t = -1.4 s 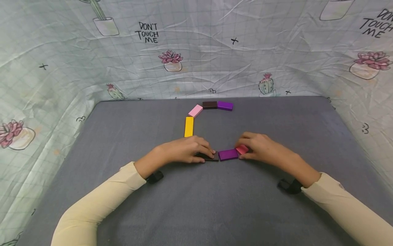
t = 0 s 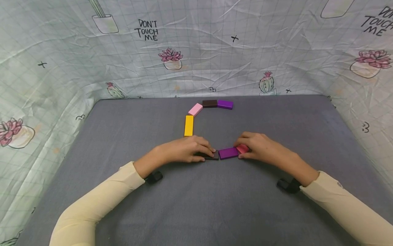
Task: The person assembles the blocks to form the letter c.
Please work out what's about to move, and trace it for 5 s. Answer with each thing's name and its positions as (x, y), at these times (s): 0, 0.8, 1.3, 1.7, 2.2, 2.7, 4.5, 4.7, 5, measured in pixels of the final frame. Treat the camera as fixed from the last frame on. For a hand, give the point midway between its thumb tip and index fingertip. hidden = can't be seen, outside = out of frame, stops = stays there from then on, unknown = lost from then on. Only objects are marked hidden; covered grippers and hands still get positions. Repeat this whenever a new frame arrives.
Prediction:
right hand: (236, 153) (237, 153) (238, 153) (237, 153) (246, 151) (243, 153) (235, 154) stops

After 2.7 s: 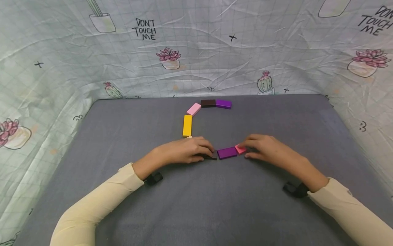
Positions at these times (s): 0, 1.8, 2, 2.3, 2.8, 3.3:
right hand: (242, 153) (233, 153) (233, 154) (235, 152) (240, 150) (235, 152)

